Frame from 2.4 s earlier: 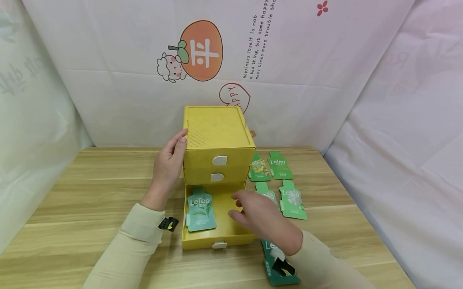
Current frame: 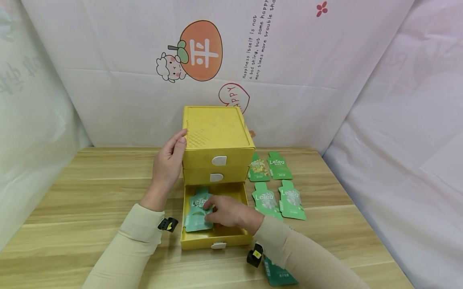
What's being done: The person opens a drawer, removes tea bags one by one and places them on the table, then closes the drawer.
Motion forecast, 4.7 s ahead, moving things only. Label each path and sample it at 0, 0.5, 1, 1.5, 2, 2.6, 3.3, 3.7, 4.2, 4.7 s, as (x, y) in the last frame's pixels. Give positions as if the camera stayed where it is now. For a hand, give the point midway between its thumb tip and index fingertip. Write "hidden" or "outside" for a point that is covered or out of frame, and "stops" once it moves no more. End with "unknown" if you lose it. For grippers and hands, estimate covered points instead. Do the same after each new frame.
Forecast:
light turquoise tea bag: (199, 211) (198, 212) (198, 211) (203, 209) (211, 212) (227, 216) (251, 217) (269, 218) (290, 224) (306, 237)
right hand: (209, 215) (206, 213) (207, 212) (212, 208) (220, 210) (236, 214) (263, 215) (283, 216) (303, 222) (321, 236)

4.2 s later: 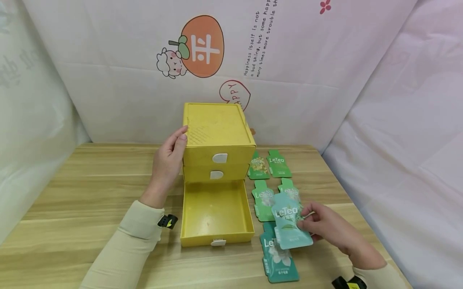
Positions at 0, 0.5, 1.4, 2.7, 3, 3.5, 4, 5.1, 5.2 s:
light turquoise tea bag: (290, 222) (306, 235) (312, 248) stops
right hand: (303, 221) (320, 234) (325, 248) (325, 247) (323, 244) (305, 208) (290, 200) (258, 200) (252, 204)

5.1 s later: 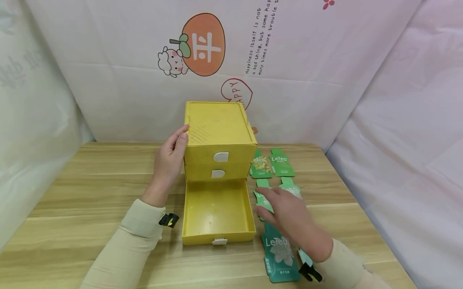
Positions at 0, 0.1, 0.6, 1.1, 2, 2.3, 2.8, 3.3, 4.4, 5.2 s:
yellow drawer with white handle: (218, 215) (218, 215) (218, 215) (218, 215) (218, 215) (218, 215) (218, 215) (219, 211) (218, 199) (216, 191)
right hand: (259, 199) (254, 204) (232, 227) (219, 245) (220, 245) (218, 245) (222, 241) (225, 235) (228, 214) (225, 200)

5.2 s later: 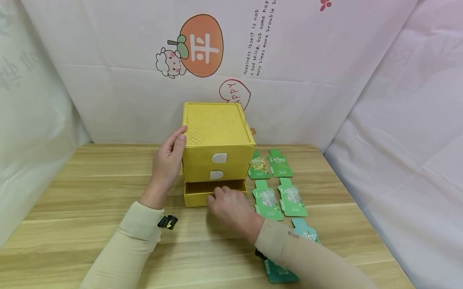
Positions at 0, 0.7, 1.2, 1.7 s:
right hand: (224, 201) (221, 192) stops

